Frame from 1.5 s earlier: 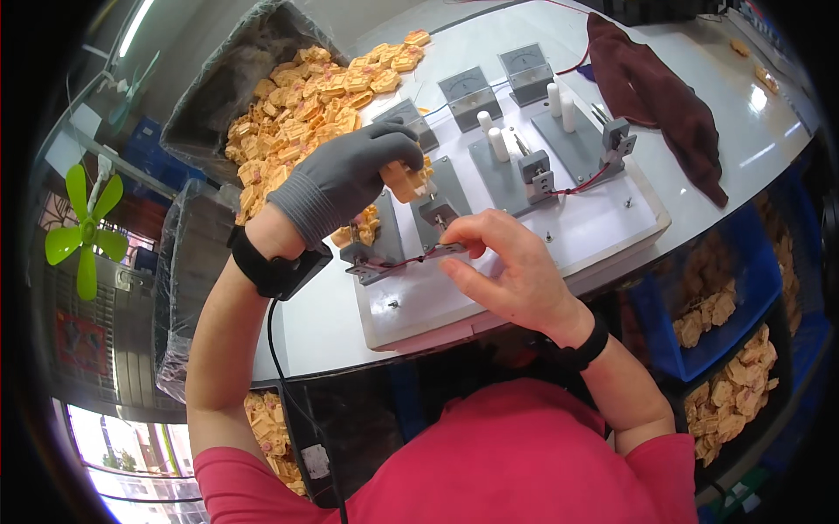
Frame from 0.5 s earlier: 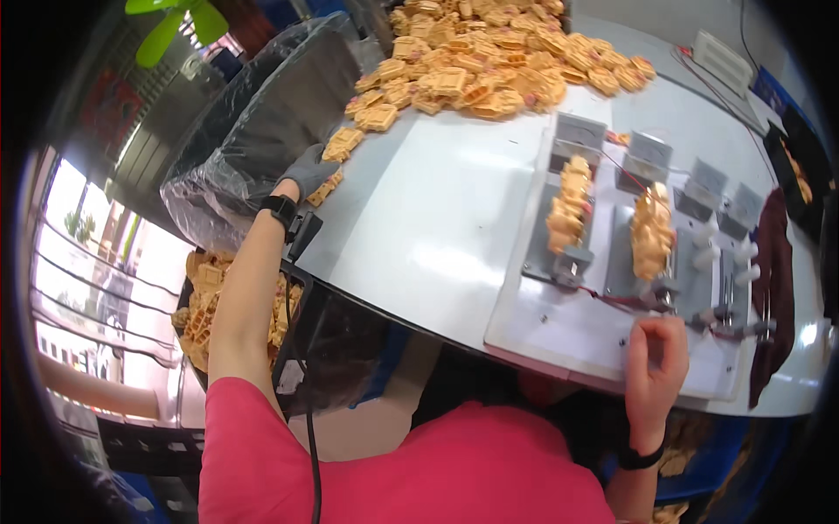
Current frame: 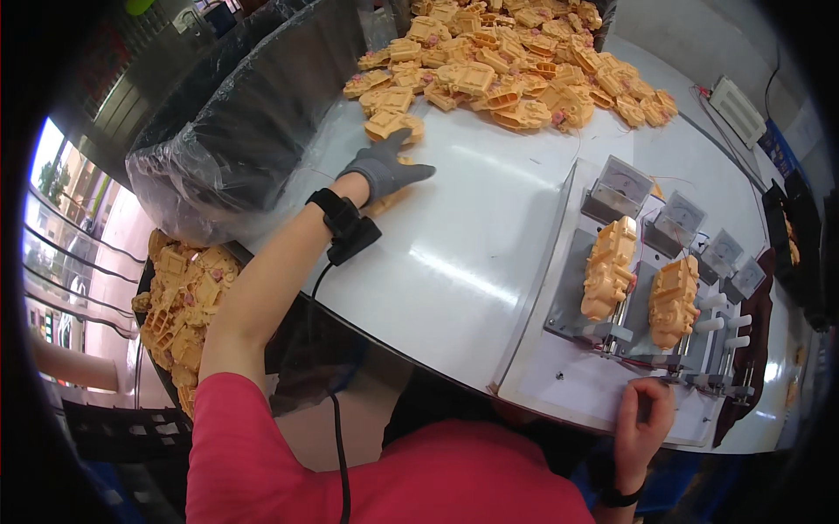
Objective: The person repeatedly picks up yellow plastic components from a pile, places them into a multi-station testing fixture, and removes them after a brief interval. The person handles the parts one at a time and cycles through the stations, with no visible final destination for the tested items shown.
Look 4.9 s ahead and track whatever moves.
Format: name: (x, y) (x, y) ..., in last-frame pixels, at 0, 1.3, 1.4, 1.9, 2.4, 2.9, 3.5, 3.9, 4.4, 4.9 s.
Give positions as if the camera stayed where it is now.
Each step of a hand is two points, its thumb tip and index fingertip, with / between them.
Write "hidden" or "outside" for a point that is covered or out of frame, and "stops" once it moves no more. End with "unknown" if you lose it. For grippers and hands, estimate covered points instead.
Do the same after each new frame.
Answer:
yellow plastic gearbox: (387, 199) (498, 203) (498, 203) (498, 203) (498, 203) (498, 203) (498, 203) (474, 290) (453, 339) (462, 330)
yellow plastic gearbox: (655, 189) (649, 181) (637, 175) (589, 104) (538, 118) (528, 169) stops
yellow plastic gearbox: hidden hidden hidden hidden hidden (430, 168) (493, 218) stops
yellow plastic gearbox: hidden hidden hidden hidden hidden (409, 142) (471, 182) stops
left hand: (429, 174)/(400, 136) (605, 190)/(611, 188) (589, 179)/(591, 174) (557, 107)/(559, 81) (525, 138)/(514, 101) (408, 86)/(398, 81) (426, 132)/(410, 102) (470, 333)/(489, 279) (408, 305)/(405, 262) (466, 356)/(474, 292)
right hand: (629, 393)/(634, 390) (608, 409)/(621, 403) (605, 409)/(619, 403) (604, 403)/(617, 399) (611, 400)/(621, 396) (612, 393)/(622, 391) (622, 385)/(628, 384) (621, 383)/(627, 380) (640, 386)/(646, 386) (665, 394)/(668, 390)

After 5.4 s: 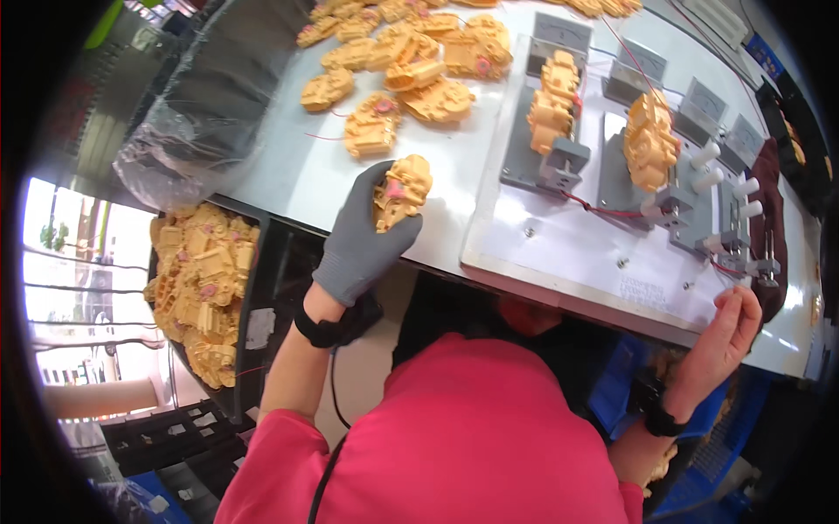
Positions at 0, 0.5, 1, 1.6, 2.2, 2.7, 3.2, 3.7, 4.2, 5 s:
yellow plastic gearbox: (402, 191) (373, 116) (468, 52) (557, 43) (712, 63) (726, 131) (722, 159) (709, 198) (716, 183) (716, 183)
left hand: (412, 219)/(395, 165) (348, 147)/(373, 94) (457, 102)/(474, 33) (561, 94)/(560, 20) (681, 61)/(708, 49) (705, 101)/(734, 122) (717, 127)/(733, 144) (687, 183)/(729, 197) (459, 196)/(470, 140) (462, 226)/(477, 202)
right hand: (734, 299)/(733, 289) (722, 268)/(738, 244) (710, 266)/(730, 246) (702, 258)/(719, 235) (720, 261)/(731, 236) (700, 275)/(717, 263) (699, 277)/(716, 263) (702, 271)/(720, 255) (685, 284)/(692, 274) (688, 293)/(689, 287)

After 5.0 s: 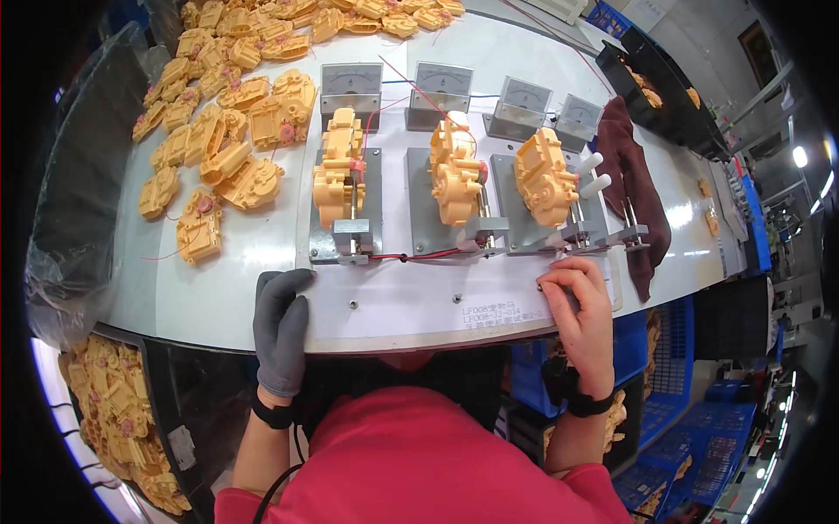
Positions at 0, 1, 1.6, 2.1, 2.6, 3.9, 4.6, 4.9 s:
left hand: (300, 307)/(306, 279) (295, 304)/(303, 278) (290, 300)/(298, 273) (291, 304)/(299, 276) (292, 305)/(299, 277) (293, 306)/(300, 278) (301, 305)/(304, 276) (347, 314)/(348, 295)
right hand: (549, 287)/(548, 281) (551, 289)/(548, 282) (555, 286)/(549, 278) (547, 292)/(550, 281) (546, 295)/(551, 284) (549, 295)/(552, 282) (551, 288)/(556, 270) (474, 305)/(474, 288)

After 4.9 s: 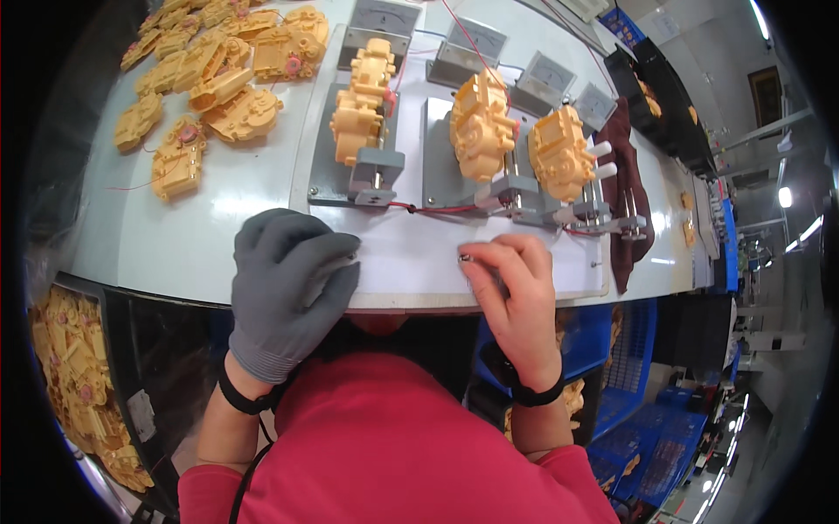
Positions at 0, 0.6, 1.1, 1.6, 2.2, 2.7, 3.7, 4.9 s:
left hand: (337, 266)/(343, 245) (353, 271)/(351, 247) (355, 273)/(352, 244) (360, 256)/(357, 245) (358, 257)/(356, 242) (356, 259)/(355, 245) (336, 258)/(338, 243) (342, 250)/(340, 239)
right hand: (472, 270)/(475, 252) (469, 271)/(474, 257) (477, 267)/(481, 252) (478, 268)/(482, 253) (477, 268)/(481, 253) (476, 268)/(479, 254) (543, 263)/(546, 256) (532, 275)/(532, 267)

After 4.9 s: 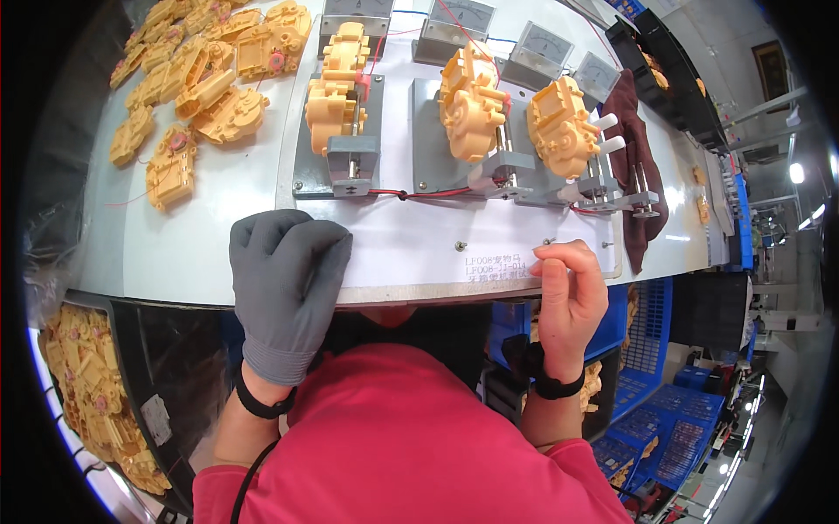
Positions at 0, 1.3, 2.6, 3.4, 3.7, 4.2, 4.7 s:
left hand: (336, 245)/(332, 233) (328, 253)/(325, 237) (275, 255)/(275, 242) (297, 258)/(292, 244) stops
right hand: (538, 259)/(538, 251) (545, 247)/(550, 237) stops

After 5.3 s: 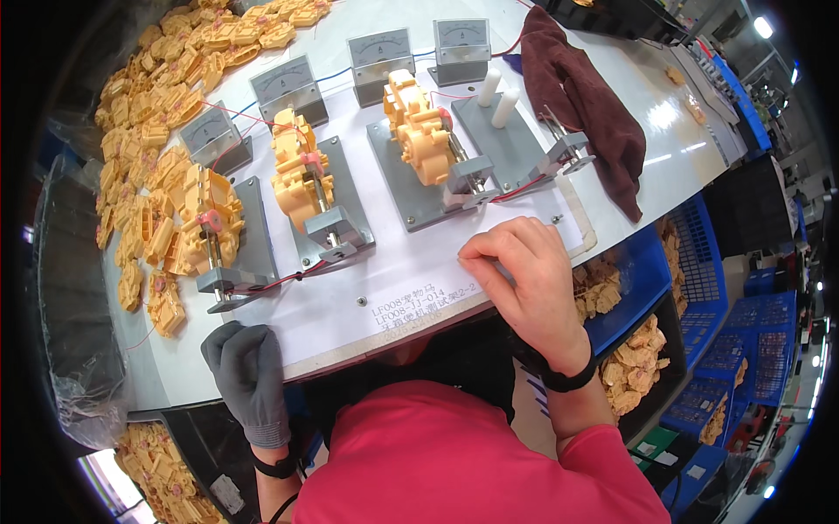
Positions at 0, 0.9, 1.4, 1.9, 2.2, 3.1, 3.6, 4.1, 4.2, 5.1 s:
yellow plastic gearbox: (418, 127) (418, 127) (418, 127) (418, 127) (417, 147) hidden hidden hidden hidden hidden
left hand: (266, 343)/(259, 335) (276, 343)/(264, 334) (285, 342)/(272, 330) (332, 172)/(389, 96) (379, 154)/(413, 125) (273, 444)/(243, 349) (273, 347)/(256, 317) (289, 346)/(274, 320) (288, 349)/(274, 322) (290, 353)/(271, 324)
right hand: (468, 260)/(474, 253) (476, 257)/(478, 247) (489, 254)/(497, 229) (470, 206)/(489, 172) (447, 228)/(470, 196) (621, 359)/(620, 352) (602, 298)/(603, 287) (382, 295)/(379, 288) (383, 295)/(379, 288) (384, 302)/(374, 292)

